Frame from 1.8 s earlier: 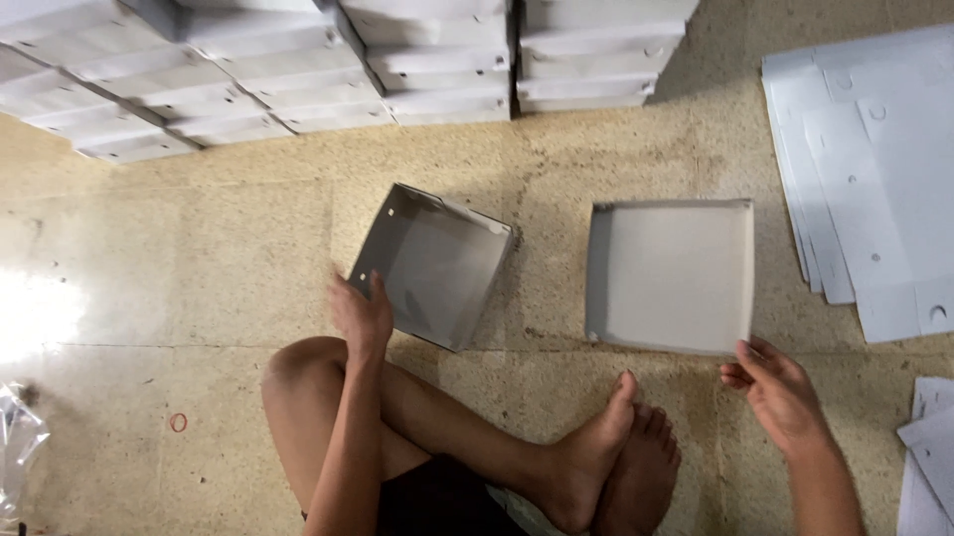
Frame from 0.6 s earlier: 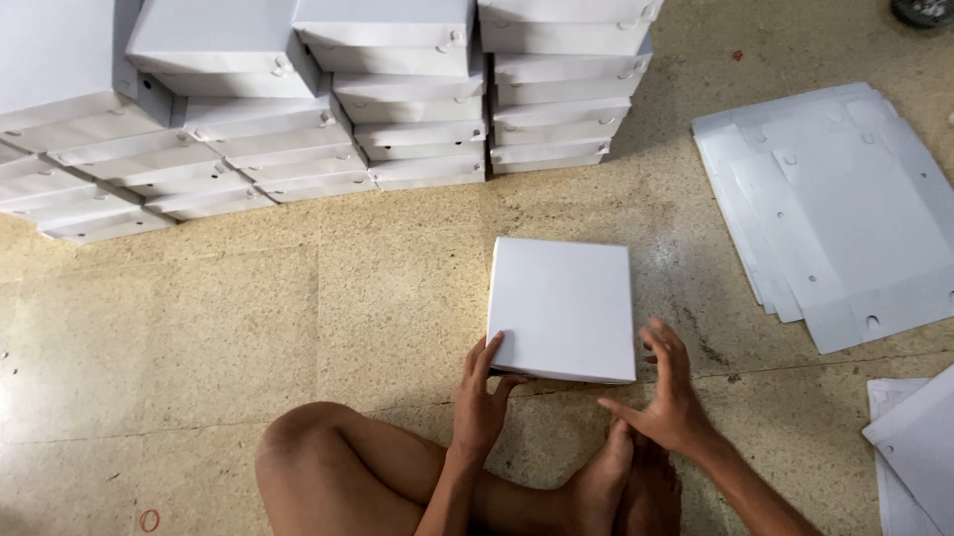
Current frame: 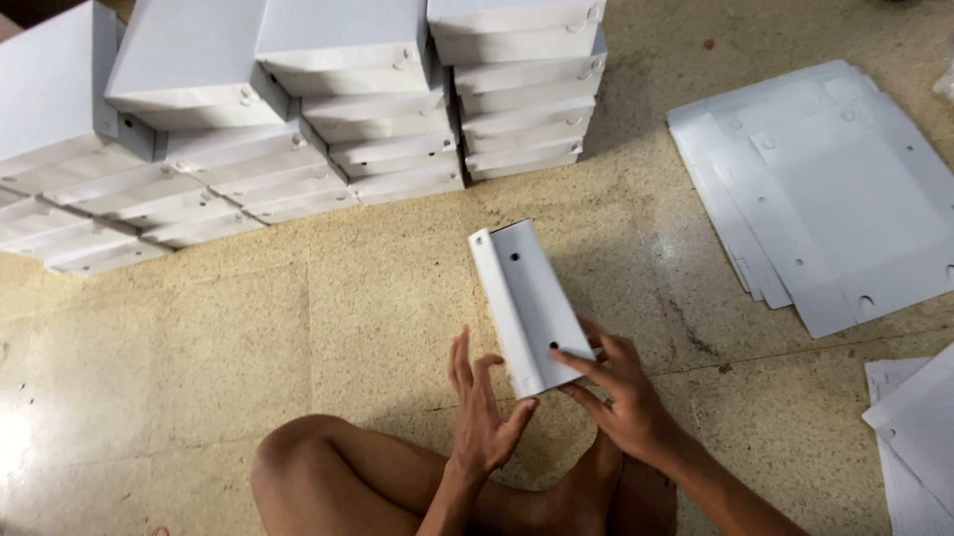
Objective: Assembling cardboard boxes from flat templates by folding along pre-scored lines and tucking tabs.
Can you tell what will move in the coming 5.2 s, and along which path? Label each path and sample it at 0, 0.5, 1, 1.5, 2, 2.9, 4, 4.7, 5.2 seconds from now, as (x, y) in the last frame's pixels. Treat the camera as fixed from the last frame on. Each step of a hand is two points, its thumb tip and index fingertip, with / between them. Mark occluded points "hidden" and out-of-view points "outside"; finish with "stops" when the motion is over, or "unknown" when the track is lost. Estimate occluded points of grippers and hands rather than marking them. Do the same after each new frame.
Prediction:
white cardboard box base: (540, 305) (533, 298) (543, 346) (538, 312) (545, 386) (537, 363) (575, 351) (662, 263) (717, 207)
white cardboard box lid: (501, 313) (502, 308) (496, 353) (500, 313) (501, 388) (490, 354) (490, 353) (514, 367) (726, 132)
left hand: (535, 399)/(507, 372) (537, 393)/(515, 349) (482, 372)/(481, 331) (521, 398)/(505, 357) (479, 388)/(457, 336) (482, 405)/(498, 356) (535, 451)/(537, 387) (447, 377)/(450, 365) (458, 350)/(435, 328)
right hand: (566, 395)/(555, 355) (555, 388)/(552, 349) (569, 391)/(560, 345) (547, 407)/(534, 367) (573, 364)/(576, 307) (556, 415)/(546, 367) (566, 399)/(595, 322) (594, 400)/(583, 355) (794, 167)/(825, 144)

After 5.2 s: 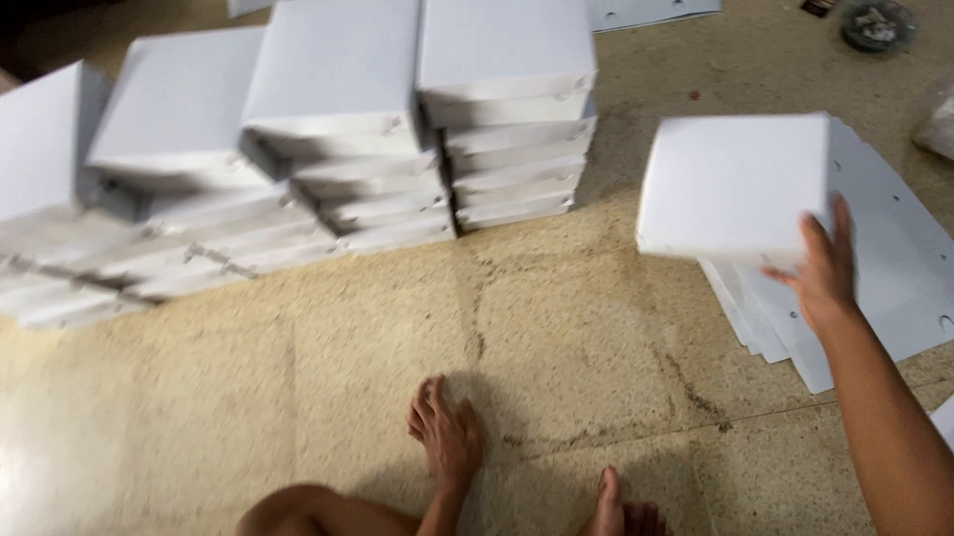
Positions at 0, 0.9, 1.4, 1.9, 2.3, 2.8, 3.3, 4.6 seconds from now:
white cardboard box base: (730, 261) (610, 180) (567, 193) (576, 203) stops
white cardboard box lid: (735, 185) (608, 121) (562, 135) (569, 144) stops
foldable cardboard box template: (879, 261) (879, 261) (879, 261) (879, 261) (859, 260) (847, 256) (880, 254) hidden
left hand: (465, 403)/(440, 379) (476, 412)/(460, 389) (490, 410)/(472, 384) (486, 412)/(463, 389) (498, 396)/(470, 374) (752, 342)/(761, 294) (764, 350)/(796, 296) (623, 483)/(612, 432)
right hand: (804, 217)/(833, 193) (660, 139)/(663, 106) (609, 158)/(621, 120) (685, 207)/(715, 168) (769, 322)/(805, 289) (775, 304)/(783, 296) (817, 300)/(813, 298) unknown

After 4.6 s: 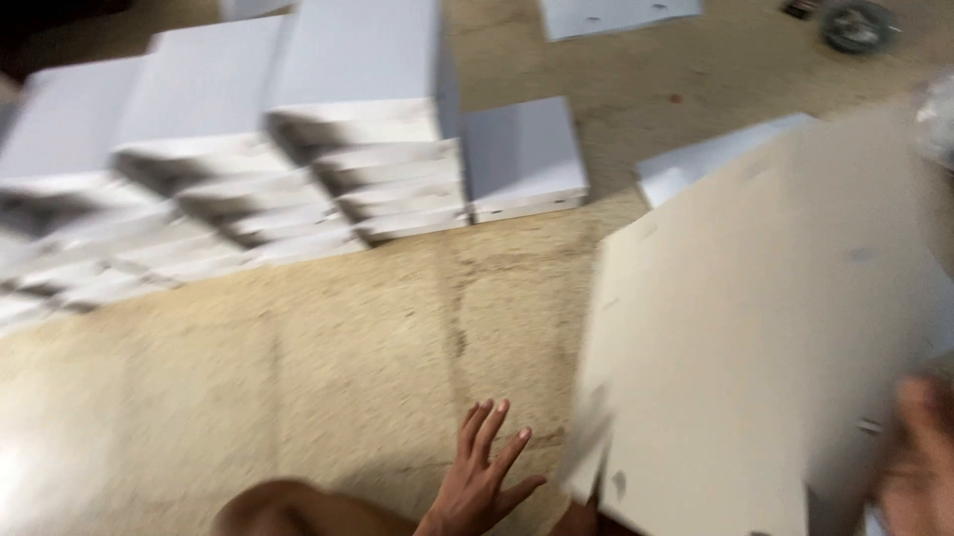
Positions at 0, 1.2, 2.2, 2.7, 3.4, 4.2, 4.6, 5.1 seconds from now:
foldable cardboard box template: hidden (539, 336) (487, 365) (487, 361) (458, 400) (452, 392) stops
left hand: (546, 478)/(532, 429) (423, 429)/(441, 415) (474, 494)/(476, 420) (488, 444)/(505, 417) (524, 460)/(533, 452) (522, 458)/(521, 433) (519, 454)/(517, 434) (520, 449)/(522, 438)

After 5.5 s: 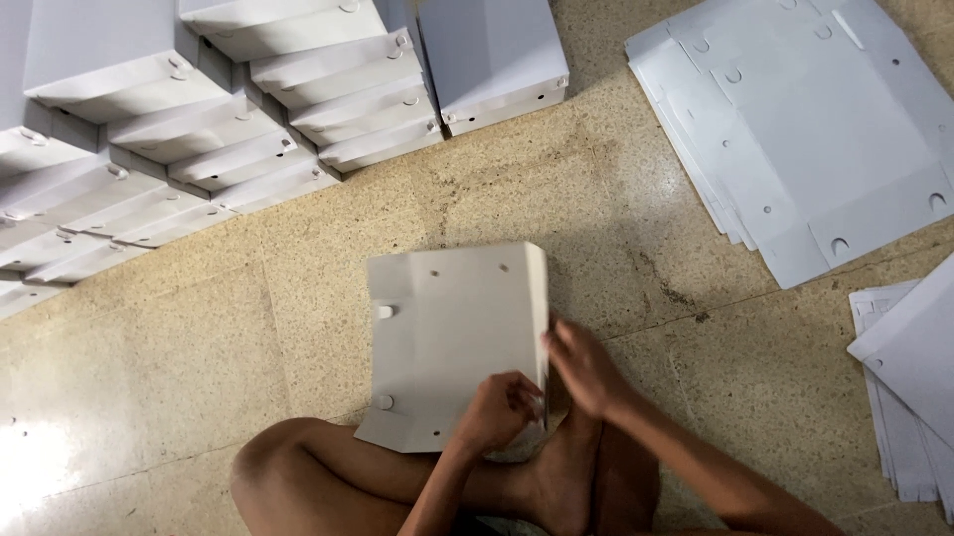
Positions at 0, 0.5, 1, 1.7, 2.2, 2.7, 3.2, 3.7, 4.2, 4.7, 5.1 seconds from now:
foldable cardboard box template: (459, 345) (460, 359) (452, 374) (450, 380) (448, 375) (482, 312) (478, 307) (467, 311) (491, 353) (487, 365) (484, 371)
left hand: (522, 406)/(536, 398) (543, 287)/(540, 279) (532, 343)/(537, 327) (532, 339)/(537, 333) (535, 334)/(529, 322) (563, 410)/(579, 395) (472, 407)/(487, 389) (493, 329)/(491, 302) (427, 315)/(438, 286) (423, 273)/(443, 292) (438, 271)/(422, 260)
right hand: (544, 344)/(538, 354) (557, 336)/(564, 320) (549, 332)/(552, 317) (542, 340)/(551, 323) (551, 347)/(541, 325) (582, 313)/(584, 281) (575, 309)/(590, 265) (541, 326)/(538, 298) (565, 295)/(548, 283) (545, 291)/(544, 269) (546, 319)/(543, 321)

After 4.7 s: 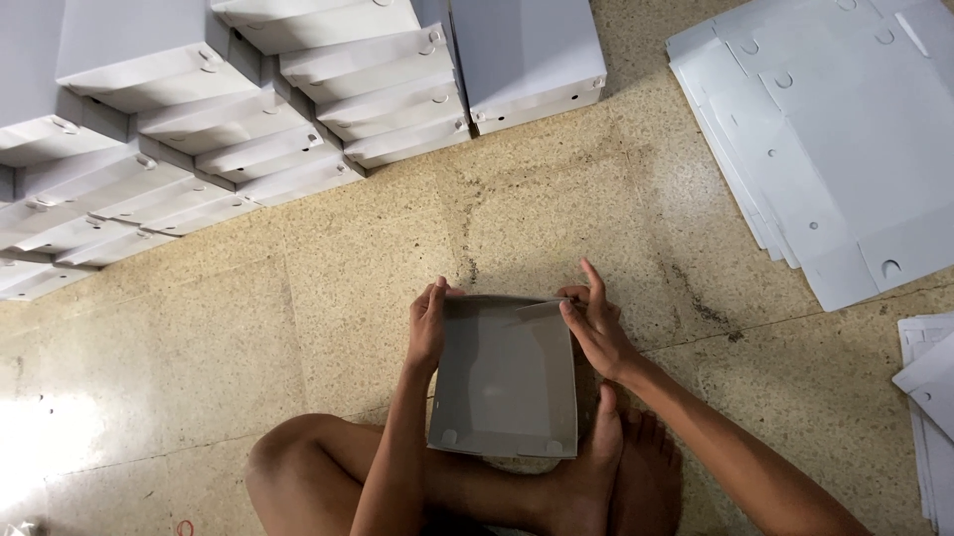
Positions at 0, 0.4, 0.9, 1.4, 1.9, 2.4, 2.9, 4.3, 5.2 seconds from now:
foldable cardboard box template: (504, 375) (501, 383) (477, 377) (456, 354) (455, 355) (455, 357) (457, 359) (472, 382) (476, 382)
left hand: (442, 279)/(461, 299) (457, 279)/(442, 268) (569, 399)/(536, 338) (541, 396)/(541, 361) (547, 398)/(532, 370) (520, 384)/(539, 391) (523, 391)/(536, 380) (535, 329)/(535, 313) (527, 334)/(538, 325)
right hand: (566, 303)/(565, 279) (566, 333)/(563, 333) (581, 363)/(577, 359) (557, 373)/(554, 372) (549, 373)/(544, 354) (548, 377)/(544, 360) (543, 381)/(545, 367) (545, 356)/(552, 334) (552, 330)/(549, 337)

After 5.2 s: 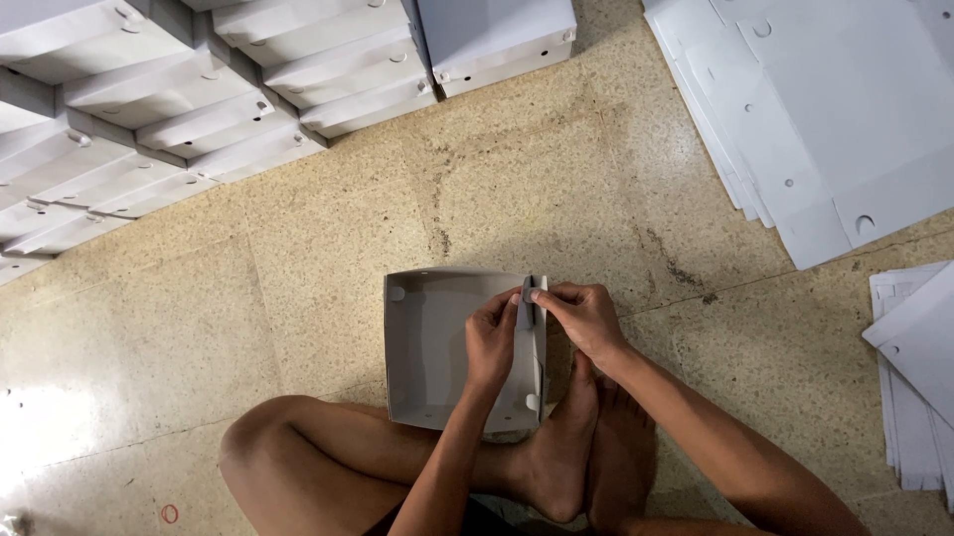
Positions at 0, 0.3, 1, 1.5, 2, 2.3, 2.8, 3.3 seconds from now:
foldable cardboard box template: (461, 348) (463, 348) (464, 348) (463, 337) (458, 338) (472, 321) (508, 248) (506, 244)
left hand: (513, 299)/(524, 289) (516, 299)/(526, 292) (527, 302)/(531, 295) (534, 303)/(538, 296) (527, 298)/(536, 280) (549, 323)/(556, 305) (458, 339)/(475, 328) (477, 318)/(444, 269)
right hand: (539, 293)/(536, 302) (539, 290)/(536, 299) (538, 292)/(537, 303) (549, 295)/(545, 301) (551, 318)/(535, 293) (562, 314)/(557, 281) (581, 316)/(582, 311) (555, 323)/(565, 259)

